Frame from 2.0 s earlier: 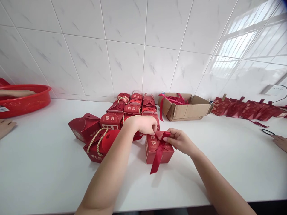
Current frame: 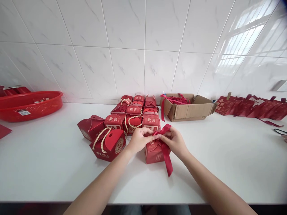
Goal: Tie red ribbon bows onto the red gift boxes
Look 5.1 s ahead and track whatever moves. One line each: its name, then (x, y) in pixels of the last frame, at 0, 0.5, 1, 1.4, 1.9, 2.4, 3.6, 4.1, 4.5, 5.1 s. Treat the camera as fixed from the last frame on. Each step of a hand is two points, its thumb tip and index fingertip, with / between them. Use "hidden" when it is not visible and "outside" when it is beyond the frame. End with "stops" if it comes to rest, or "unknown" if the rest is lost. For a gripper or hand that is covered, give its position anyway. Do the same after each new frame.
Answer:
red gift box with 歡喜 lettering: (157, 149) (157, 150) (157, 151) (156, 151) (158, 151) (159, 152) (150, 154) (150, 154) (153, 153) (154, 153)
red satin ribbon: (162, 137) (161, 136) (160, 137) (159, 136) (160, 136) (159, 136) (155, 141) stops
left hand: (160, 136)/(158, 136) (158, 134)/(155, 137) (158, 136)/(157, 136) (157, 136)/(157, 135) (157, 136)/(157, 133) (155, 139)/(155, 140) (152, 138)/(151, 139) (151, 140)/(149, 141) (150, 140)/(150, 140) (149, 141)/(149, 140)
right hand: (158, 135)/(163, 135) (161, 133)/(166, 135) (159, 134)/(158, 135) (157, 138)/(156, 138) (159, 137)/(158, 140) (159, 136)/(157, 140) (158, 145)/(153, 138) (161, 140)/(163, 146) (160, 141)/(155, 138) (169, 146)/(169, 145)

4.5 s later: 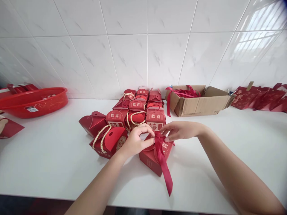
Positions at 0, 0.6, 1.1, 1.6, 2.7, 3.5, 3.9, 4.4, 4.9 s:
red satin ribbon: (158, 141) (158, 143) (159, 142) (157, 143) (159, 148) (159, 147) (159, 146) (160, 141) (158, 142)
right hand: (165, 142)/(159, 137) (176, 147)/(176, 145) (159, 133)/(154, 130) (162, 137)/(156, 136) (164, 141)/(156, 151) (165, 139)/(158, 150) (165, 138)/(162, 148) (167, 134)/(161, 136) (162, 137)/(158, 137)

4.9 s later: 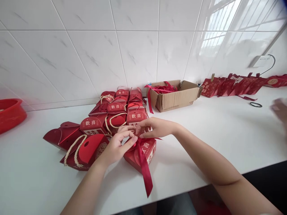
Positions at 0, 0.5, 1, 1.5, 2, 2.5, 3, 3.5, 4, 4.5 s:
left hand: (137, 139)/(134, 146) (138, 139)/(137, 144) (139, 142)/(135, 145) (138, 142)/(135, 148) (138, 140)/(134, 147) (135, 138)/(135, 147) (136, 143)/(129, 149) (135, 144)/(126, 149) (142, 146)/(127, 148) (140, 141)/(129, 148)
right hand: (142, 138)/(138, 139) (141, 141)/(140, 138) (144, 142)/(142, 139) (140, 145)/(144, 143) (137, 140)/(143, 143) (135, 141)/(148, 140) (139, 144)/(152, 140) (141, 141)/(154, 137) (146, 145)/(145, 138) (148, 150)/(142, 138)

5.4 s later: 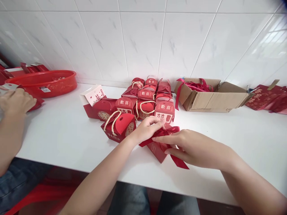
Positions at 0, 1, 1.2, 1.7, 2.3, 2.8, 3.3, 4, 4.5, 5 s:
left hand: (167, 121)/(163, 131) (170, 131)/(165, 133) (170, 131)/(164, 132) (171, 133)/(162, 135) (171, 133)/(165, 132) (168, 122)/(163, 131) (168, 122)/(158, 131) (165, 125)/(153, 129) (161, 127)/(152, 128) (163, 120)/(157, 129)
right hand: (170, 150)/(158, 150) (180, 151)/(179, 159) (180, 152)/(178, 161) (178, 165)/(172, 168) (178, 136)/(177, 131) (180, 135)/(176, 130) (176, 132)/(183, 134) (164, 134)/(179, 133) (164, 133)/(179, 134) (170, 122)/(177, 126)

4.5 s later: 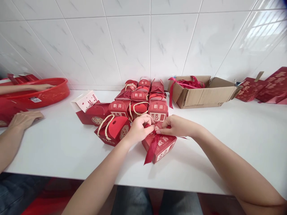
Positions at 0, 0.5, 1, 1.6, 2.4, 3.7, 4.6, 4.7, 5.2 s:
red satin ribbon: (156, 134) (158, 132) (156, 133) (156, 136) (160, 129) (161, 130) (161, 130) (161, 130) (163, 131)
left hand: (154, 127)/(145, 129) (155, 120)/(149, 129) (154, 118)/(153, 128) (155, 124)/(144, 128) (158, 124)/(156, 126) (158, 119)/(160, 121) (148, 124)/(145, 127) (148, 124)/(146, 126) (154, 119)/(157, 125)
right hand: (157, 132)/(172, 133) (161, 121)/(168, 125) (156, 133)/(170, 129) (157, 135)/(172, 129) (160, 120)/(165, 124) (171, 104)/(171, 110) (174, 144)/(166, 133) (176, 145)/(167, 130) (164, 157)/(173, 121)

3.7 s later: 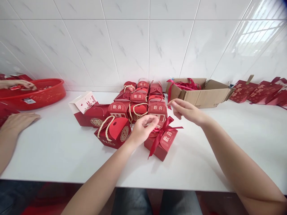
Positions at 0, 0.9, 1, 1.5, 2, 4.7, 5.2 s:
red gift box with 歡喜 lettering: (161, 142) (160, 141) (160, 141) (162, 142) (179, 164) hidden hidden
red satin ribbon: (161, 131) (161, 130) (162, 130) (163, 132) (178, 154) hidden hidden
left hand: (159, 120)/(160, 121) (149, 125)/(145, 128) (149, 125)/(146, 127) (154, 120)/(157, 125) (168, 132)/(164, 130) (146, 143)/(139, 119) (104, 118)/(88, 112)
right hand: (171, 105)/(170, 111) (174, 144)/(166, 133) (176, 145)/(166, 131) (165, 157)/(173, 121) (174, 181)/(205, 157) unknown

